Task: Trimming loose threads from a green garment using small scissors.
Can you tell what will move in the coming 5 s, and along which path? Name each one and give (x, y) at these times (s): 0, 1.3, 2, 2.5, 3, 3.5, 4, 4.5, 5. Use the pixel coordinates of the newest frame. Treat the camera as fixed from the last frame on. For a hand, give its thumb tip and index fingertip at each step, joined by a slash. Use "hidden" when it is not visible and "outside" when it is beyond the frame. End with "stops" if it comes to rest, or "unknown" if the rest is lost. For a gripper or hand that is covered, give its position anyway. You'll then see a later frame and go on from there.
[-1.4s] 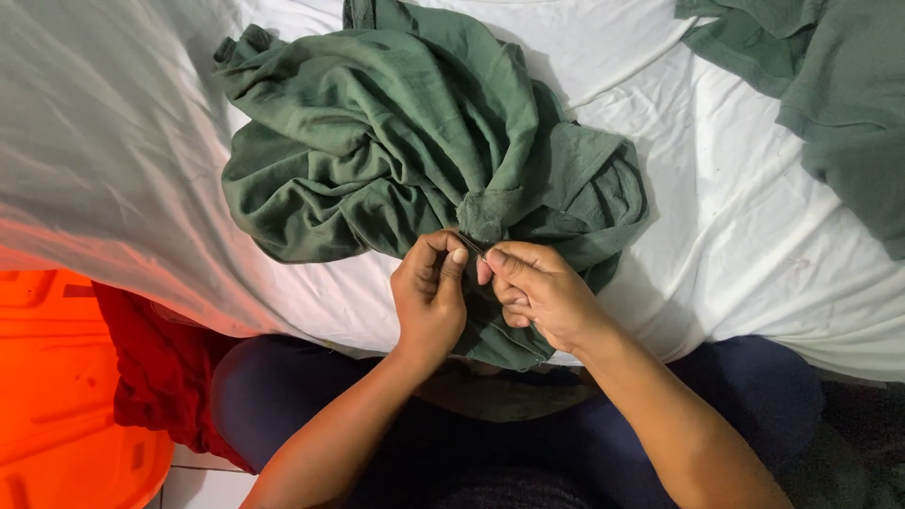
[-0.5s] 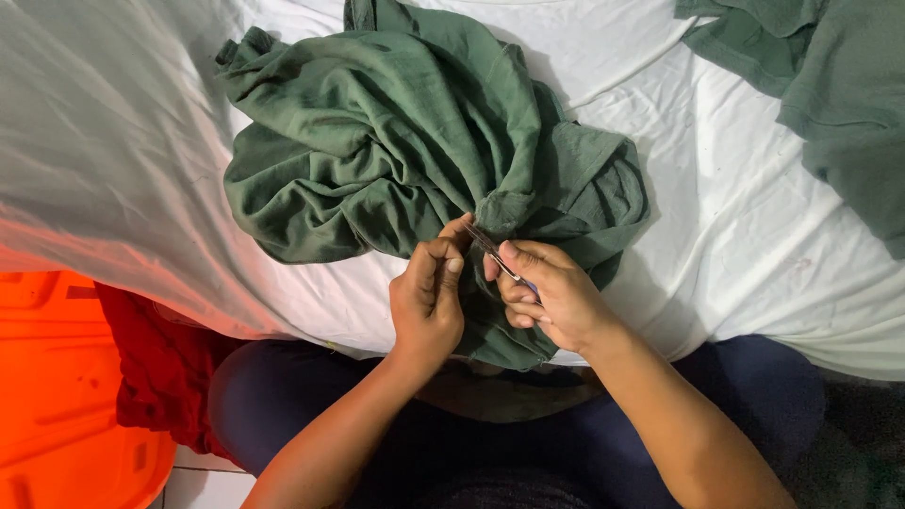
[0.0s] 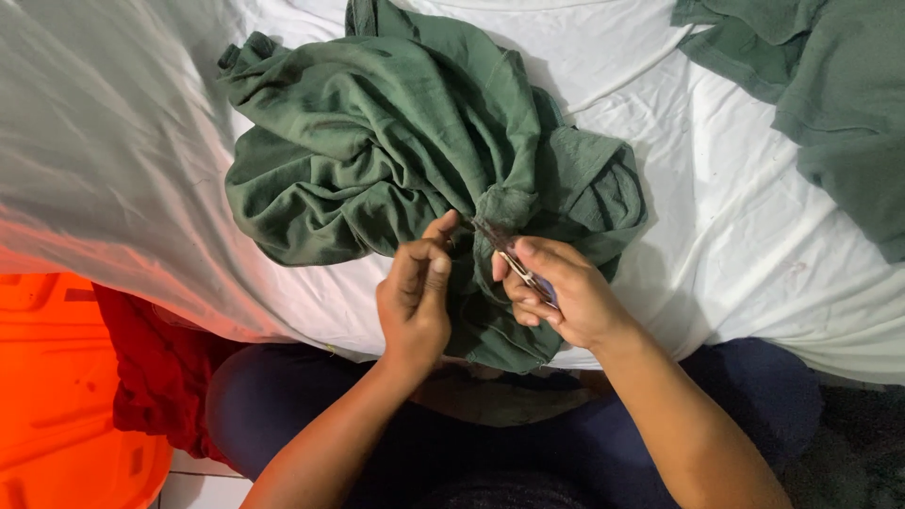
small purple-handled thread snips: (515, 262) (566, 270) (532, 257) (556, 238) (544, 235) (544, 245) (558, 235) (550, 292) (554, 252)
left hand: (441, 255)/(447, 262) (490, 245)/(478, 215) (489, 233)/(478, 208) (475, 233)/(470, 233) (469, 235)/(462, 232) (464, 233)/(456, 229) (464, 240)/(458, 232) (462, 233)/(459, 228) (468, 226)/(465, 219)
right hand: (519, 242)/(498, 268) (549, 246)/(539, 266) (497, 243)/(502, 230) (536, 222)/(530, 239) (521, 215)/(518, 224) (514, 227)/(515, 231) (525, 219)/(526, 216) (501, 299)/(508, 311) (531, 235)/(528, 253)

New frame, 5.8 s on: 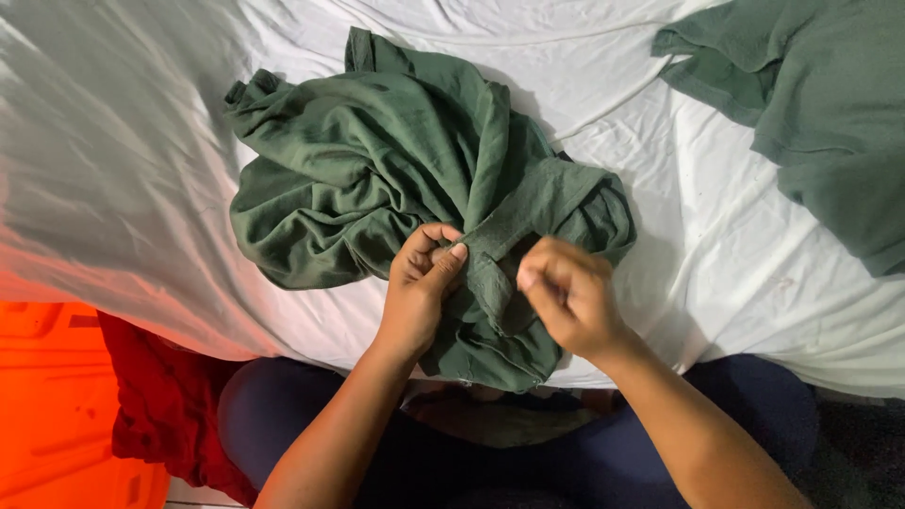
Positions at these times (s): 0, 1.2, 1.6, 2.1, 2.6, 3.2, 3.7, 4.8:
small purple-handled thread snips: hidden (538, 260) (532, 260) (547, 259) (544, 265) (534, 268) (548, 265) (567, 237)
left hand: (461, 246)/(459, 238) (466, 263)/(482, 244) (471, 266)/(486, 249) (486, 265)/(485, 254) (477, 258)/(482, 245) (487, 256)/(484, 241) (484, 251)/(482, 249) (480, 363)/(501, 365)
right hand: (523, 267)/(522, 290) (514, 247)/(516, 241) (514, 243)/(505, 224) (527, 240)/(524, 250) (516, 245)/(516, 238) (515, 248)/(512, 255) (519, 252)/(509, 249) (581, 223)/(536, 230)

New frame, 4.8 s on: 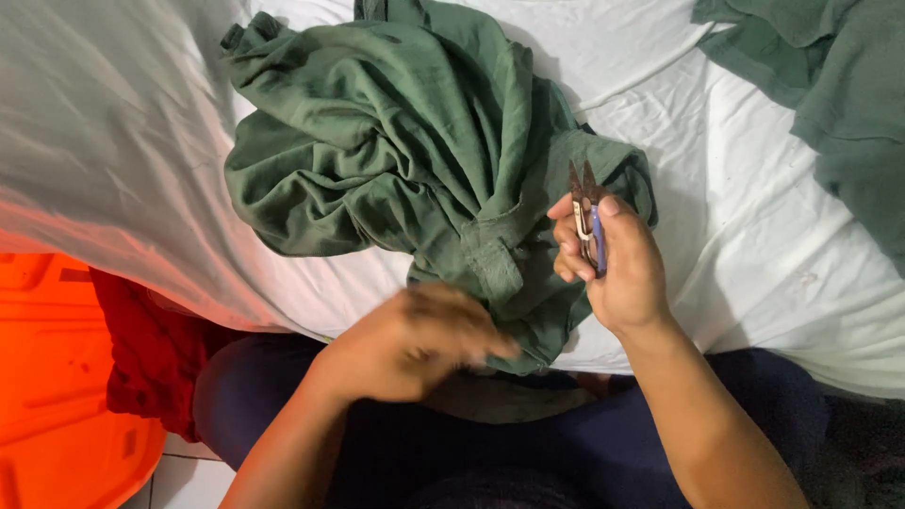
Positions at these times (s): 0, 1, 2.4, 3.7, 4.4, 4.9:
small purple-handled thread snips: (588, 219) (572, 209) (570, 238) (604, 202) (587, 227) (573, 247)
left hand: (489, 349)/(512, 354) (519, 252)/(507, 235) (499, 243)/(494, 212) (436, 210)/(440, 213) (486, 233)/(469, 217) (486, 228)/(471, 208)
right hand: (606, 204)/(554, 209) (528, 220)/(532, 212) (527, 232)/(537, 214) (549, 201)/(561, 190) (516, 242)/(501, 245) (548, 221)/(539, 238)

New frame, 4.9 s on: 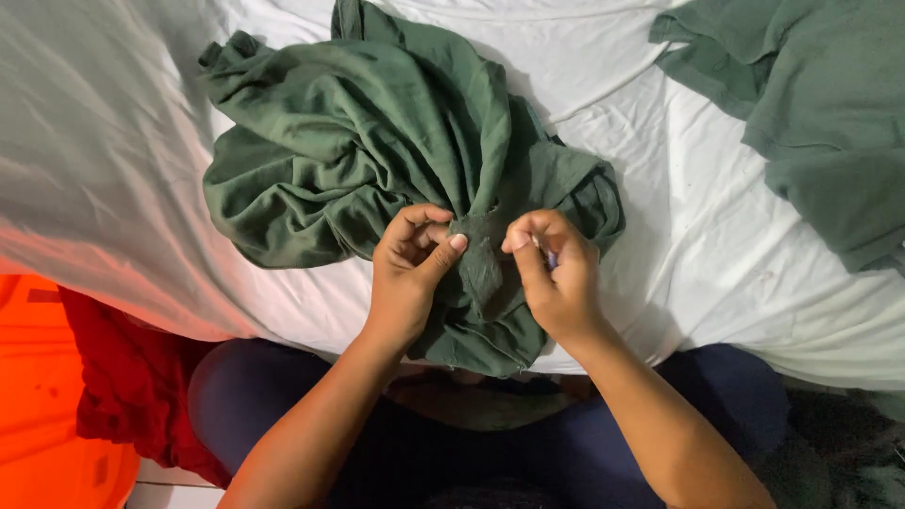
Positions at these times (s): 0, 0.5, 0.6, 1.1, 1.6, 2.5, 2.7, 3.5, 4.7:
small purple-handled thread snips: (544, 250) (552, 245) (546, 250) (567, 226) (509, 262) (553, 233) (522, 240) (557, 216) (548, 260)
left hand: (463, 234)/(448, 216) (460, 236)/(472, 226) (460, 237)/(473, 224) (463, 242)/(465, 220) (479, 253)/(476, 227) (461, 244)/(455, 203) (467, 252)/(465, 223) (469, 240)/(467, 225) (480, 249)/(466, 222)
right hand: (520, 226)/(513, 242) (530, 224)/(518, 245) (519, 228)/(512, 242) (533, 215)/(521, 252) (506, 233)/(490, 242) (519, 217)/(518, 211) (481, 224)/(484, 222) (518, 216)/(518, 219) (498, 245)/(509, 227)

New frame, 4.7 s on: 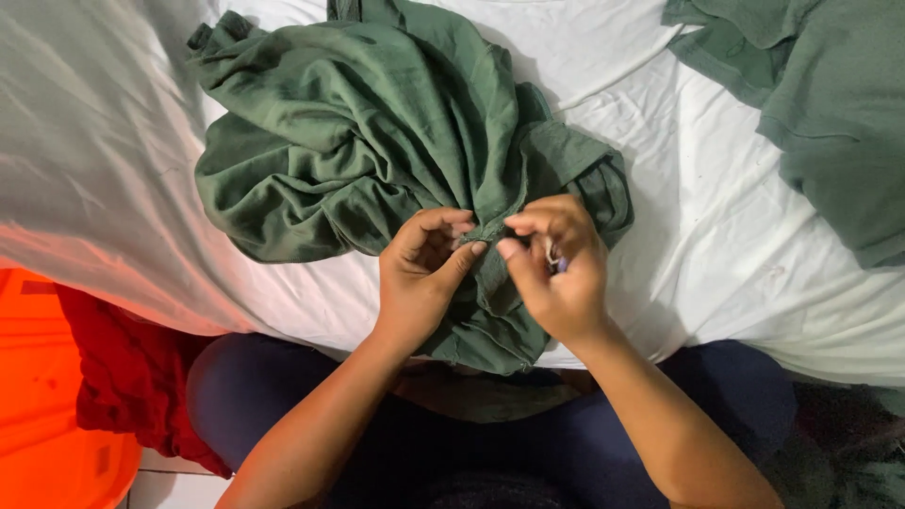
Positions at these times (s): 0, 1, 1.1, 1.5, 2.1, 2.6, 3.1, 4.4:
small purple-handled thread snips: (554, 254) (539, 231) (536, 247) (494, 307) (490, 283) (592, 226) (557, 203) (584, 157)
left hand: (484, 243)/(469, 214) (463, 230)/(466, 227) (459, 229)/(464, 225) (458, 228)/(463, 229) (465, 235)/(471, 249) (443, 240)/(453, 269) (486, 229)/(485, 207) (433, 216)/(442, 206)
right hand: (502, 238)/(514, 220) (517, 238)/(506, 236) (533, 242)/(505, 240) (501, 296)/(469, 303) (500, 263)/(469, 283) (607, 214)/(565, 220) (533, 210)/(529, 187) (549, 178)/(551, 160)

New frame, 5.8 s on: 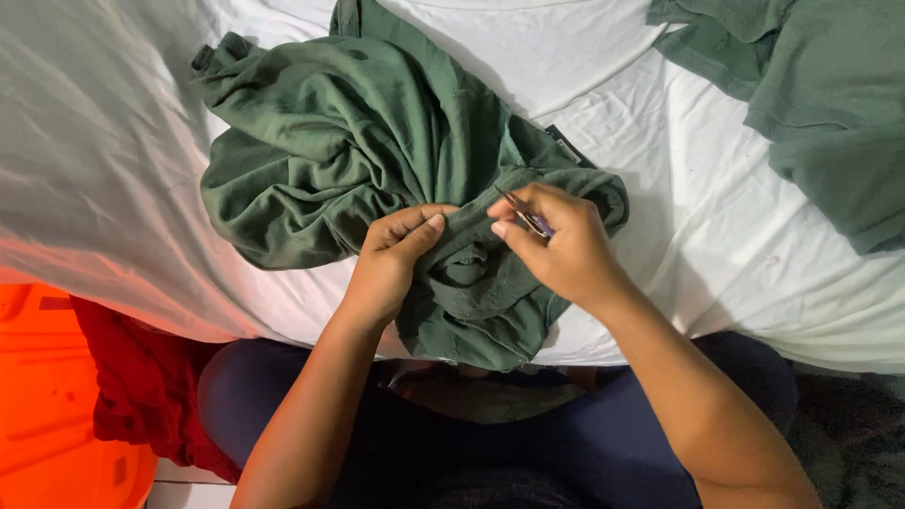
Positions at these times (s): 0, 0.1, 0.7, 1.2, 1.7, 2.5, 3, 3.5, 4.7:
small purple-handled thread snips: (527, 215) (516, 222) (524, 211) (513, 230) (500, 240) (486, 273) (491, 240) (485, 241) (546, 197)
left hand: (439, 218)/(465, 213) (440, 219)/(469, 213) (445, 230)/(473, 221) (462, 216)/(461, 210) (468, 225)/(471, 225) (434, 207)/(439, 212) (448, 218)/(454, 226) (449, 223)/(455, 231) (443, 400)/(478, 356)
right hand: (499, 224)/(497, 212) (484, 224)/(484, 201) (487, 200)/(487, 213) (482, 210)/(481, 216) (477, 217)/(481, 229) (493, 248)/(460, 267) (501, 222)/(466, 250) (492, 223)/(464, 250) (523, 204)/(515, 195)

